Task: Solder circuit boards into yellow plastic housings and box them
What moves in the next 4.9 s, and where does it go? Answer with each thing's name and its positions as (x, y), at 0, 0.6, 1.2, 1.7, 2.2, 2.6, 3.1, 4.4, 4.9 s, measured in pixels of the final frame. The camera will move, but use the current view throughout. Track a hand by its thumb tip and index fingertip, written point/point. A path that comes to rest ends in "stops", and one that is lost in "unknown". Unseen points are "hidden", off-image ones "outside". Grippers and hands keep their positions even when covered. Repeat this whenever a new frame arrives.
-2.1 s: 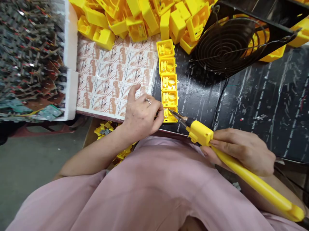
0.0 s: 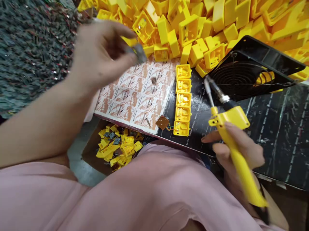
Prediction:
yellow soldering gun: (231, 121) (249, 118) (241, 128) (236, 135) (216, 133) (216, 133) (232, 131) (220, 131) (224, 106)
small wired circuit board: (139, 54) (204, 124) hidden hidden hidden hidden hidden hidden hidden
left hand: (145, 55)/(143, 45) (196, 122)/(200, 117) (174, 113)/(173, 113) (174, 115)/(172, 117) (173, 112)/(171, 115) (175, 113)/(172, 116) (175, 113)/(172, 116) (177, 109)/(175, 110) (173, 96)/(172, 93)
right hand: (212, 143)/(223, 129) (205, 127)/(211, 125) unknown

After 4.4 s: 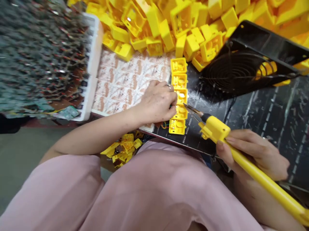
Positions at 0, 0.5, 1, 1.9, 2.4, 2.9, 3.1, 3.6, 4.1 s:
yellow soldering gun: (216, 130) (221, 103) (190, 89) (253, 87) (248, 89) (305, 131) (290, 129) (207, 113) (218, 113)
small wired circuit board: hidden hidden hidden (192, 106) (198, 108) hidden hidden hidden hidden
left hand: (174, 106)/(172, 108) (169, 93)/(169, 89) outside (198, 108)/(199, 110) (206, 103)/(210, 104) (170, 98)/(171, 99) (171, 96)/(172, 98) stops
right hand: (216, 146)/(227, 146) (205, 121)/(200, 109) (187, 102)/(176, 99) (196, 117)/(204, 111) (191, 116)/(200, 111) outside outside (203, 122)/(210, 127) (214, 123)/(224, 126)

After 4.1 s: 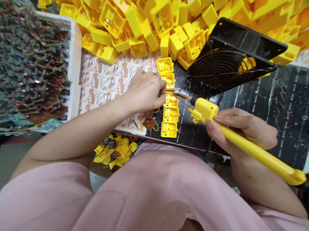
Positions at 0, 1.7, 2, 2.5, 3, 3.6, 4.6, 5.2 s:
yellow soldering gun: (205, 110) (218, 115) (237, 115) (232, 123) (252, 129) (218, 109) (202, 111) (204, 104)
yellow plastic housing: (169, 130) (169, 130) (169, 130) (130, 154) hidden hidden hidden hidden
yellow plastic housing: (170, 115) (170, 115) (170, 115) (126, 136) hidden hidden hidden hidden
yellow plastic housing: (171, 100) (171, 100) (172, 99) (118, 121) hidden hidden hidden hidden
yellow plastic housing: (168, 81) (168, 81) (168, 81) (168, 81) (169, 80) (176, 130) (176, 128) (177, 127)
yellow plastic housing: (165, 65) (165, 65) (165, 65) (165, 65) (167, 65) (179, 110) stops
yellow plastic housing: hidden hidden hidden hidden hidden (153, 40) (159, 125) (160, 124)
yellow plastic housing: hidden hidden hidden hidden hidden hidden (149, 53) (158, 93)
left hand: (162, 96)/(160, 98) (166, 97)/(160, 102) (172, 100)/(166, 99) (127, 148)/(133, 143) (171, 90)/(175, 72) (160, 53)/(156, 42) (153, 119)/(166, 121) (141, 91)/(158, 98)
right hand: (203, 120)/(212, 123) (222, 130)/(221, 124) (231, 125)/(271, 110) (227, 131)/(250, 121) (239, 148)/(261, 129) (192, 127)/(193, 123) (178, 137)/(183, 125) (177, 133)/(183, 119)

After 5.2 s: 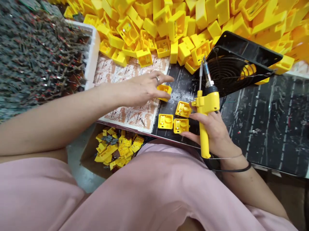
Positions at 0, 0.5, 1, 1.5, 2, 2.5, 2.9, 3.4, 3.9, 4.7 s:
yellow soldering gun: (208, 103) (202, 106) (211, 103) (220, 104) (217, 102) (219, 110) (213, 109) (213, 114) (198, 110) (189, 106)
yellow plastic housing: (165, 93) (166, 108) stops
yellow plastic housing: (144, 58) (144, 58) (168, 73) (184, 95) stops
yellow plastic housing: hidden hidden hidden (132, 47) (156, 59) (170, 95) stops
small wired circuit board: hidden hidden hidden hidden hidden hidden hidden hidden (105, 40) (140, 101)
left hand: (149, 91)/(164, 99) (165, 102)/(170, 95) (166, 79)/(171, 86) (182, 90)/(186, 83) (172, 75)/(164, 65) (129, 62)/(132, 56) (119, 70)/(105, 39) (78, 27)/(57, 8) (107, 40)/(105, 26) (142, 101)/(138, 100)
right hand: (182, 131)/(188, 117) (178, 137)/(182, 119) (184, 128)/(189, 117) (189, 125)/(194, 115) (189, 122)/(192, 112) (193, 124)/(195, 119) (193, 121)/(191, 119) (195, 125)/(194, 125) (183, 125)/(180, 123) (171, 126)/(170, 125)

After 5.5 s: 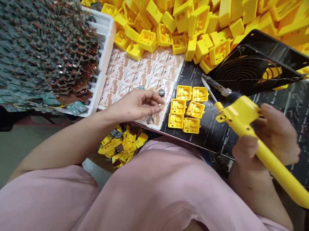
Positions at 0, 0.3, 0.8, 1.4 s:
yellow soldering gun: (240, 116) (269, 126) (207, 138) (210, 137)
left hand: (159, 109)/(162, 108) (160, 112)/(161, 116) (167, 114)/(165, 116) (164, 114)/(163, 117)
right hand: (236, 136)/(270, 108) outside/(277, 115) (209, 149)/(215, 147) (214, 146)/(220, 152)

